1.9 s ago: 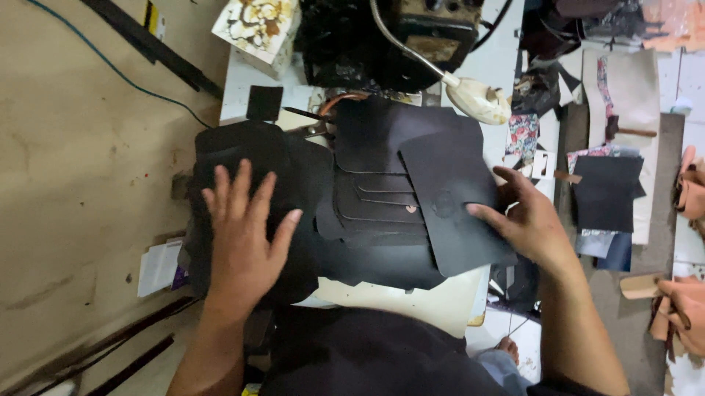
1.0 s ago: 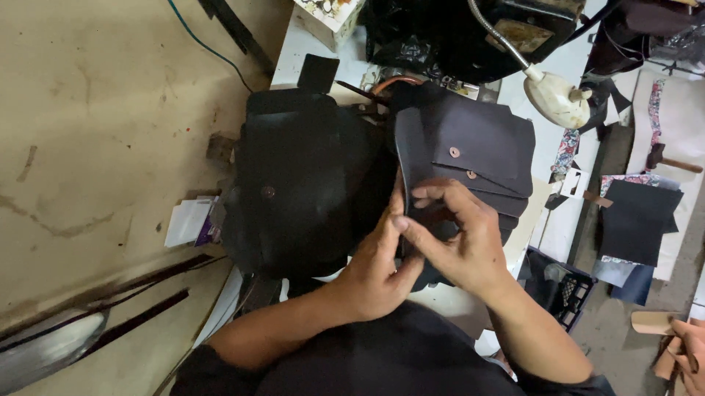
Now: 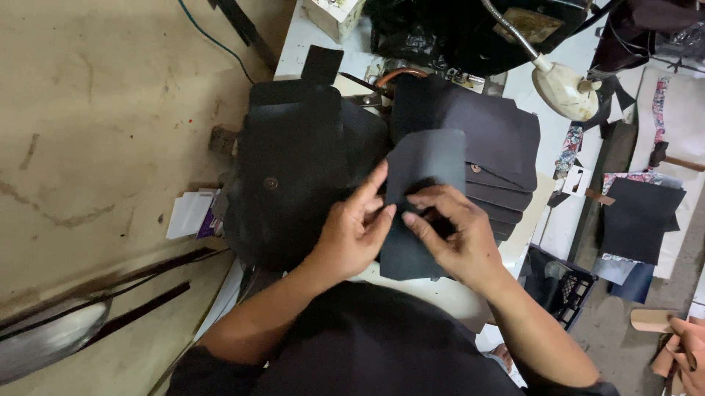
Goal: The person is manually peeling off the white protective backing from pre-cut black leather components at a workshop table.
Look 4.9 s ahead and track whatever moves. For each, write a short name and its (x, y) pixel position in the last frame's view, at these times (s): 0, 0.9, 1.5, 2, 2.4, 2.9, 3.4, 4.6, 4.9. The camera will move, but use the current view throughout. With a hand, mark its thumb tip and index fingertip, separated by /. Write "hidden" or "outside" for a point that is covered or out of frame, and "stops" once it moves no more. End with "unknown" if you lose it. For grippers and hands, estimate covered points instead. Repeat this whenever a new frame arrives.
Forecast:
black rounded leather panel: (423, 202) (433, 222) (434, 222) (436, 225) (436, 227) (440, 225) (441, 227) (448, 222) (450, 221)
left hand: (391, 213)/(384, 165) (407, 222)/(418, 202) (406, 225)/(416, 205) (406, 226)/(408, 215) (406, 226)/(409, 218) (404, 221)/(408, 219) (403, 228)/(408, 223) (411, 229)/(416, 225) (416, 229)/(417, 224)
right hand: (404, 216)/(410, 200) (414, 216)/(415, 211) (413, 217)/(412, 210) (418, 219)/(411, 215) (419, 218)/(411, 217) (411, 223)/(411, 218) (413, 227)/(411, 222) (421, 227)/(418, 223) (424, 223)/(419, 222)

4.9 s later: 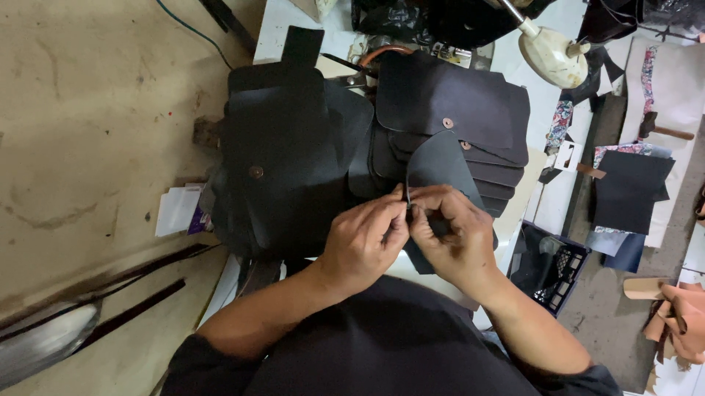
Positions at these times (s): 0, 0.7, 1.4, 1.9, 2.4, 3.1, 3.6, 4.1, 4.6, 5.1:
black rounded leather panel: (441, 201) (443, 203) (445, 203) (447, 207) (440, 211) (436, 217) (429, 225) (460, 217) (436, 237) (439, 230)
left hand: (407, 212)/(408, 207) (402, 210)/(404, 202) (402, 212)/(398, 204) (396, 212)/(395, 215) (398, 216)/(397, 217) (421, 230)/(414, 244) (410, 233)/(406, 247) (379, 224)/(374, 242) (426, 229)/(397, 250) (402, 230)/(380, 240)
right hand: (415, 205)/(409, 205) (413, 204)/(411, 203) (409, 207)/(407, 207) (401, 206)/(409, 211) (413, 216)/(411, 232) (426, 230)/(430, 252) (419, 248)/(431, 244) (488, 226)/(500, 223) (449, 234)/(470, 255) (483, 210)/(452, 180)

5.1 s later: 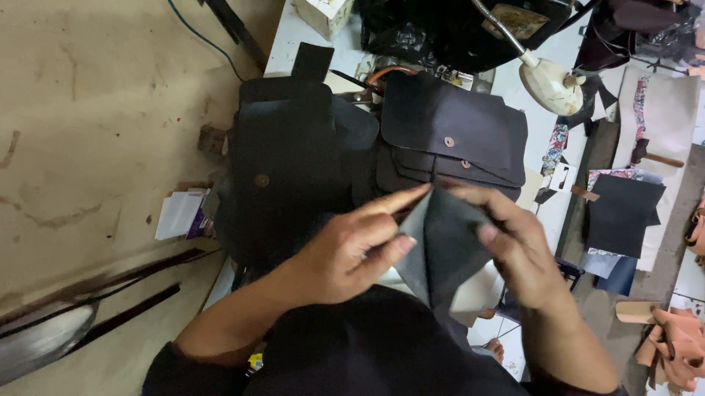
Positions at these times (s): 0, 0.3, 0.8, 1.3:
black rounded leather panel: (441, 244) (448, 256) (428, 233) (443, 244)
left hand: (406, 243)/(383, 252) (422, 268)/(386, 276) (412, 239)/(419, 187) (409, 236)/(438, 198)
right hand: (483, 226)/(454, 197) (439, 247)/(449, 180) (440, 233)/(434, 203) (443, 250)/(453, 183)

